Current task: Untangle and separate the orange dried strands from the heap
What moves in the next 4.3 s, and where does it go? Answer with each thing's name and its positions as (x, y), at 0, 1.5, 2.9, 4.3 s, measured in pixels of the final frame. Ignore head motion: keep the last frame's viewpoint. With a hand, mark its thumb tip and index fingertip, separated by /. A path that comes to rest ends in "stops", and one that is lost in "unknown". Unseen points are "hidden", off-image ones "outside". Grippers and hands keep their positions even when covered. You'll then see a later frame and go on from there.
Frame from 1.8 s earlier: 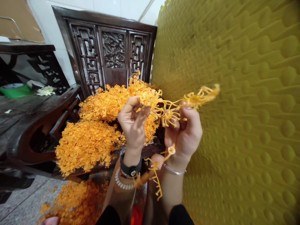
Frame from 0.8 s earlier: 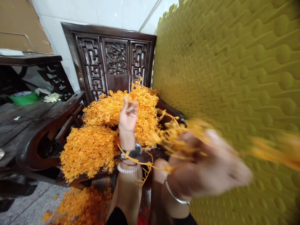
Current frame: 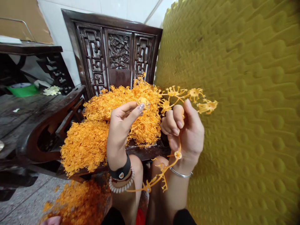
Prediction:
orange branching strand: (180, 125) (167, 107) (176, 144) (177, 135)
small bunch of orange flower heads: (142, 103) (147, 105) (165, 116) (170, 116)
left hand: (144, 105)/(143, 104) (155, 107)/(153, 112) (168, 108)/(166, 118) (182, 129)/(171, 120)
right hand: (191, 96)/(181, 125) (192, 122)/(190, 119) (184, 111)/(180, 133) (204, 110)/(199, 125)

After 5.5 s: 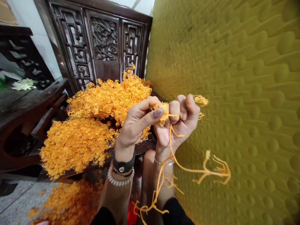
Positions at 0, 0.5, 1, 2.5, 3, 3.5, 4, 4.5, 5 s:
orange branching strand: (173, 147) (180, 153) (201, 154) (152, 127) (141, 146) (142, 149) (144, 140) (175, 169) (182, 151)
small bunch of orange flower heads: (161, 113) (168, 118) (133, 116) (143, 122) (141, 131) (139, 126) (155, 120) (184, 146) (128, 122)
left hand: (161, 107)/(160, 120) (171, 111)/(166, 123) (130, 109)/(141, 114) (121, 103)/(138, 113) (128, 103)/(142, 110) (134, 111)/(139, 130) (157, 110)/(157, 124) (192, 127)/(167, 145) (153, 106)/(155, 134)
right hand: (191, 93)/(185, 117) (197, 97)/(191, 119) (222, 99)/(208, 122) (158, 106)/(157, 104) (147, 118)/(143, 111) (147, 123)/(143, 120) (166, 109)/(157, 114) (213, 114)/(200, 136) (220, 97)/(198, 123)

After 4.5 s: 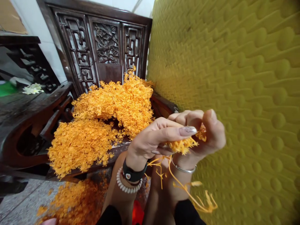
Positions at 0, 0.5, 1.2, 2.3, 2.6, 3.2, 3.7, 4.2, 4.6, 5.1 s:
orange branching strand: (173, 166) (182, 150) (166, 147) (146, 137) (152, 133) (203, 156) (176, 141) (178, 136) (178, 146) (175, 140)
small bunch of orange flower heads: (182, 144) (129, 122) (150, 122) (149, 117) (156, 125) (109, 132) (161, 134) (155, 119) (161, 117) (154, 120)
left hand: (189, 125)/(167, 144) (152, 106)/(155, 133) (141, 111)/(149, 121) (141, 101)/(155, 115) (152, 112)/(155, 130) (111, 119)/(133, 139) (154, 125)/(157, 140) (156, 111)/(156, 126) (158, 114)/(165, 117) (151, 112)/(160, 116)
right hand: (207, 112)/(198, 134) (218, 95)/(198, 122) (183, 108)/(181, 104) (162, 119)/(164, 122) (171, 117)/(179, 118) (233, 113)/(236, 113) (193, 108)/(191, 101) (199, 101)/(201, 92) (214, 104)/(223, 93) (206, 103)/(211, 99)

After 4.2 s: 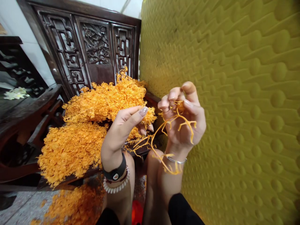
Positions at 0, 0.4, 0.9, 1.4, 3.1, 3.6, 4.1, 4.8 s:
orange branching strand: (169, 131) (170, 141) (168, 136) (165, 141) (168, 136) (134, 148) (153, 147) (171, 139)
small bunch of orange flower heads: (148, 117) (153, 115) (146, 118) (150, 123) (153, 119) hidden hidden (142, 126)
left hand: (147, 109)/(149, 124) (150, 112)/(157, 114) (143, 111)/(152, 114) (153, 116)/(147, 131) (161, 103)/(154, 122) unknown
right hand: (186, 98)/(186, 89) (199, 99)/(207, 89) (193, 99)/(197, 95) (186, 112)/(183, 123) (191, 87)/(175, 99) (132, 132)/(136, 131) (144, 123)/(156, 136) (166, 117)/(169, 131)

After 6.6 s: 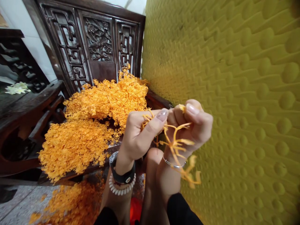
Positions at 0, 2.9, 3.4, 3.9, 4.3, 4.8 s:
orange branching strand: hidden hidden hidden hidden (136, 100) (180, 45)
left hand: (168, 110)/(152, 135) (88, 135)/(67, 123) (96, 112)/(95, 98) (100, 86)/(101, 76) (136, 78)/(137, 73) (135, 101)/(125, 91)

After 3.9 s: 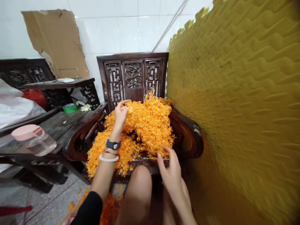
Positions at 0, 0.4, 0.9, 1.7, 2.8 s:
orange branching strand: hidden (152, 121) (184, 82) (181, 113) (207, 110)
left hand: (128, 109)/(129, 102) (152, 105)/(154, 101) (155, 122)/(147, 112) (169, 134)/(161, 113) (156, 117)/(159, 116)
right hand: (155, 146)/(158, 136) (154, 117)/(149, 119) (173, 96)/(169, 104) (180, 118)/(182, 122) (188, 112)/(187, 114)

